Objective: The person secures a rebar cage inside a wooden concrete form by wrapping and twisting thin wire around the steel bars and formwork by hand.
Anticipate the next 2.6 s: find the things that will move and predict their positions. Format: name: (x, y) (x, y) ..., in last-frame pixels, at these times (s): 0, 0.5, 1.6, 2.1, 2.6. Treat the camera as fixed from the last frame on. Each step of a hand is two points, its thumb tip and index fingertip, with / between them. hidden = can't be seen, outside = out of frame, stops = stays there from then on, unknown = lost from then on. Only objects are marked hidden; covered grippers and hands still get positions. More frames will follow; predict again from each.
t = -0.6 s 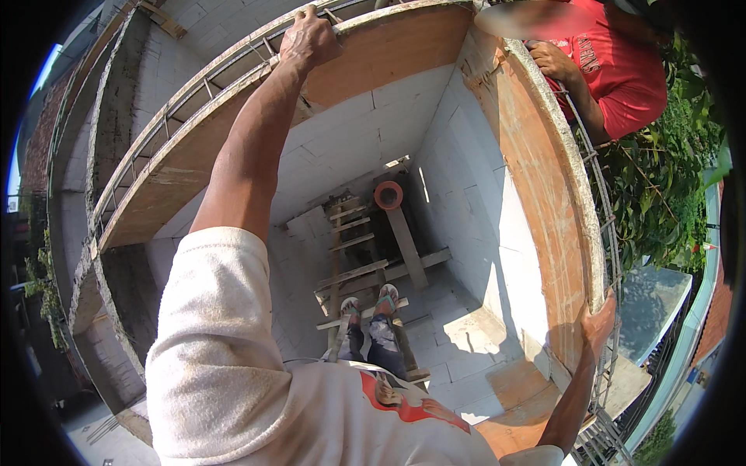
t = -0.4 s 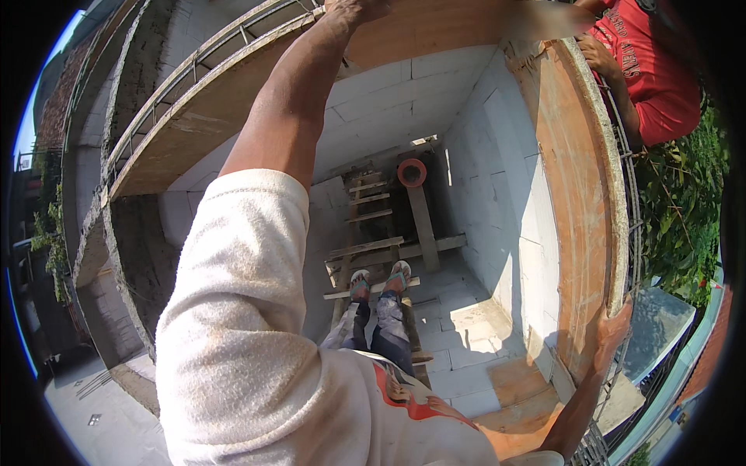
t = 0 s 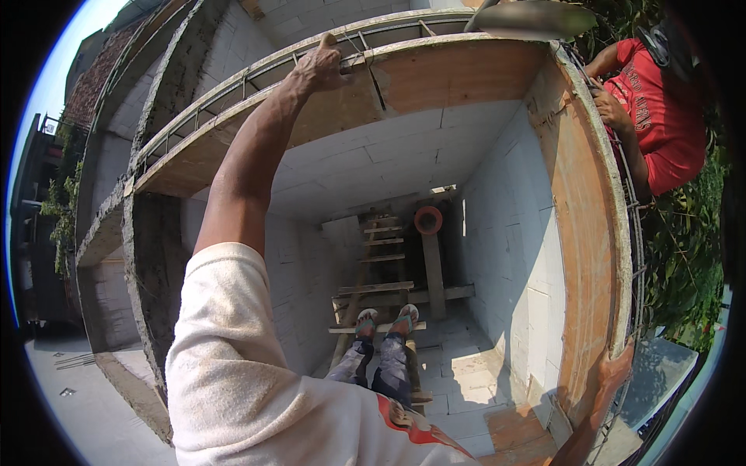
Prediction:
left hand: (347, 77)/(334, 60) (357, 73)/(343, 67) (329, 64)/(327, 54) (322, 57)/(318, 45) (334, 64)/(327, 51)

